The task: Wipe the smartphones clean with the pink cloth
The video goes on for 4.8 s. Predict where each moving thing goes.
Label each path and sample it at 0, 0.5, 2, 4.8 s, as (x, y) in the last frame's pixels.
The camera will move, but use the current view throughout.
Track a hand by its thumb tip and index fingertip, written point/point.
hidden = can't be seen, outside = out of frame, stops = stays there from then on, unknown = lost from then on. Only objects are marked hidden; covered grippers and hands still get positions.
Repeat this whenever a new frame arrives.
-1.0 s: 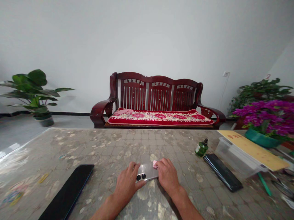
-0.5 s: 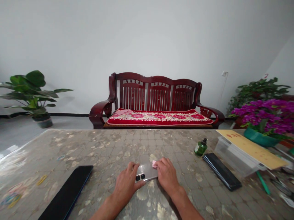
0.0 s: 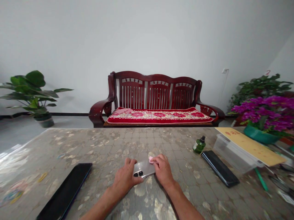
silver smartphone with black screen: (144, 169) (145, 169) (150, 172) hidden
small pink cloth: (152, 159) (152, 157) (164, 150) (138, 168)
left hand: (138, 178)/(137, 164) (140, 182)/(136, 165) (143, 174)/(141, 175) unknown
right hand: (155, 162)/(150, 162) (153, 160)/(150, 160) (164, 151)/(163, 149) (144, 171)/(138, 165)

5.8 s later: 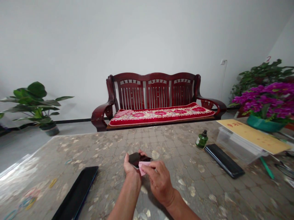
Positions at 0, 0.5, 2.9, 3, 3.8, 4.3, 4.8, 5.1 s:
silver smartphone with black screen: (138, 160) (137, 160) (150, 163) (151, 164) (151, 169) stops
small pink cloth: (143, 167) (149, 162) (159, 156) (159, 155) (156, 158) (155, 160) (154, 162) (152, 162)
left hand: (129, 153)/(137, 151) (128, 153)/(135, 150) (145, 148)/(153, 149) (146, 149)/(152, 150) (149, 155)/(144, 151) (150, 155)/(147, 150) (150, 156)/(150, 150) (148, 154)/(148, 150)
right hand: (149, 170)/(143, 166) (153, 167)/(146, 162) (159, 157)/(156, 151) (159, 156)/(157, 152) (157, 160)/(156, 158) (156, 160)/(154, 159) (152, 162)/(151, 162) (152, 162)/(150, 162)

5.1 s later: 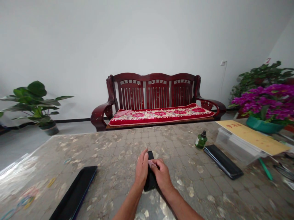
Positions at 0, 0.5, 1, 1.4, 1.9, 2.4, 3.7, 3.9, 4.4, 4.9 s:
small pink cloth: (151, 163) (152, 160) (148, 163) (146, 167) (147, 158) (147, 162) (145, 155) (145, 152) (144, 154) (140, 157)
left hand: (147, 154)/(147, 150) (146, 158)/(148, 153) (143, 186)/(148, 173) (144, 186)/(149, 173) stops
right hand: (151, 162)/(148, 162) (154, 161)/(152, 160) (152, 164)/(148, 163) (148, 168)/(144, 168) (149, 158)/(146, 160) (150, 162)/(148, 165) (150, 154)/(146, 158) (148, 151)/(146, 154) (147, 154)/(145, 157) (143, 157)/(141, 160)

